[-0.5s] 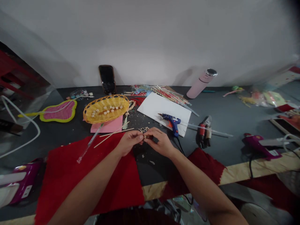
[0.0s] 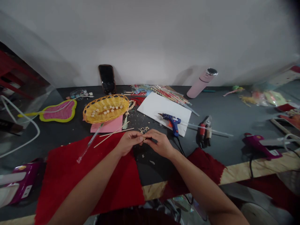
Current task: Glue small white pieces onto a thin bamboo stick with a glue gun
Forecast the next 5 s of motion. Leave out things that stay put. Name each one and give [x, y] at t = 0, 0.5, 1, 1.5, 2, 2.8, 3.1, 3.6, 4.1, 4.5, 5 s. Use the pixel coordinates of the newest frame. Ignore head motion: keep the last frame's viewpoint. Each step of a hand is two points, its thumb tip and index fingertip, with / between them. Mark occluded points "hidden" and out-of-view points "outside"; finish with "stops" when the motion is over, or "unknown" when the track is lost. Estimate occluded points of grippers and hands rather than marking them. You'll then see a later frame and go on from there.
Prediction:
blue hot glue gun: [172, 121] [172, 121] [172, 121] [172, 121] [172, 121] [172, 121] [172, 121] [173, 121] [178, 117] [175, 118] [164, 129]
short bamboo stick with white pieces: [143, 137] [143, 138] [143, 137] [143, 137] [143, 137] [143, 136] [142, 135] [140, 132] [141, 132] [139, 130] [138, 128]
left hand: [144, 138]/[143, 142] [144, 138]/[142, 142] [143, 137]/[144, 139] [144, 138]/[145, 137] [144, 138]/[146, 138] [144, 137]/[144, 137] [142, 135]/[143, 136] [138, 132]/[140, 132] [138, 132]/[140, 132] [136, 129]/[137, 130] [136, 128]/[137, 130]
right hand: [145, 140]/[142, 138] [145, 141]/[142, 138] [146, 140]/[142, 136] [146, 140]/[142, 136] [146, 140]/[142, 136] [146, 139]/[142, 135] [163, 132]/[161, 127] [172, 126]/[177, 131] [179, 121]/[178, 125] [169, 130]/[165, 126] [164, 138]/[158, 140]

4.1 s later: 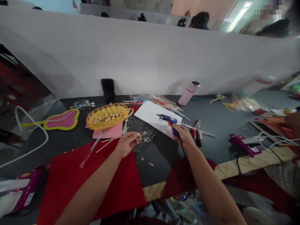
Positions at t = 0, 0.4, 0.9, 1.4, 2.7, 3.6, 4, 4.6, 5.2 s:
blue hot glue gun: [171, 121] [167, 121] [159, 130] [162, 128] [159, 131] [159, 132] [159, 132] [159, 131] [167, 123]
right hand: [172, 125]/[172, 128] [163, 132]/[160, 129] [160, 138]/[155, 142] [160, 137]/[157, 138] [159, 140]/[155, 142] [158, 141]/[156, 144] [158, 141]/[156, 144] [158, 140]/[156, 144] [169, 128]/[164, 130]

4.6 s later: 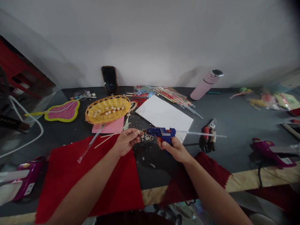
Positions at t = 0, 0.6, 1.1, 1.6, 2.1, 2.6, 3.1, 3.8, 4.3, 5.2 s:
blue hot glue gun: [165, 133] [176, 123] [178, 118] [176, 119] stops
short bamboo stick with white pieces: [140, 132] [139, 133] [140, 133] [140, 133] [139, 133] [139, 132] [141, 133] [143, 135] [143, 136] [143, 138]
left hand: [138, 132]/[139, 133] [138, 132]/[140, 133] [138, 132]/[140, 133] [137, 133]/[140, 133] [137, 132]/[139, 133] [137, 131]/[139, 132] [140, 134]/[141, 135] [142, 136]/[143, 136] [142, 136]/[143, 137] [143, 139]/[143, 141]
right hand: [163, 142]/[160, 146] [178, 128]/[171, 129] [178, 120]/[177, 125] unknown

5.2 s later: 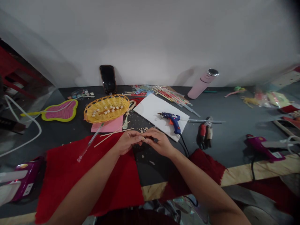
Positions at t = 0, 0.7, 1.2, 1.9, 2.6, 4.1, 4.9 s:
blue hot glue gun: [173, 118] [173, 118] [173, 118] [174, 119] [174, 116] [160, 128] [160, 128]
short bamboo stick with white pieces: [142, 136] [143, 136] [143, 136] [142, 135] [138, 133] [137, 129] [136, 129]
left hand: [143, 137]/[142, 139] [143, 137]/[142, 139] [143, 137]/[142, 139] [141, 135]/[142, 136] [137, 132]/[138, 133] [135, 129]/[136, 130] [135, 129]/[136, 130]
right hand: [145, 140]/[141, 136] [145, 140]/[142, 137] [145, 141]/[142, 137] [175, 121]/[177, 119] [175, 120]/[177, 123] [162, 136]/[158, 134] [162, 136]/[159, 135]

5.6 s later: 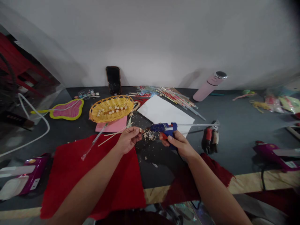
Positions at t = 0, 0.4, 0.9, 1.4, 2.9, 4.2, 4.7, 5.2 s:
blue hot glue gun: [167, 129] [174, 119] [173, 119] [171, 118] [170, 116] [172, 119] stops
right hand: [169, 135]/[165, 132] [172, 125]/[174, 123] unknown

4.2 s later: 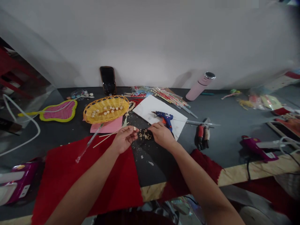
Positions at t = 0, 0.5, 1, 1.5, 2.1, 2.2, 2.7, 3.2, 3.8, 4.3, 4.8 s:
short bamboo stick with white pieces: [135, 129] [135, 129] [135, 128] [135, 129] [139, 132] [139, 132] [139, 132] [139, 132] [139, 134] stops
left hand: [133, 129]/[134, 130] [134, 129]/[134, 130] [134, 129]/[134, 130] [134, 129]/[134, 130] [138, 132]/[138, 132] [138, 132]/[138, 132] [138, 132]/[139, 133] [138, 132]/[139, 133] [138, 134]/[138, 136] stops
right hand: [153, 131]/[148, 131] [152, 135]/[147, 135] [145, 135]/[141, 136] [142, 135]/[142, 136] [144, 132]/[142, 132] [143, 133]/[141, 133] [143, 133]/[141, 133] [143, 134]/[140, 134] [141, 138]/[138, 132] [142, 137]/[140, 132] [141, 138]/[140, 135]

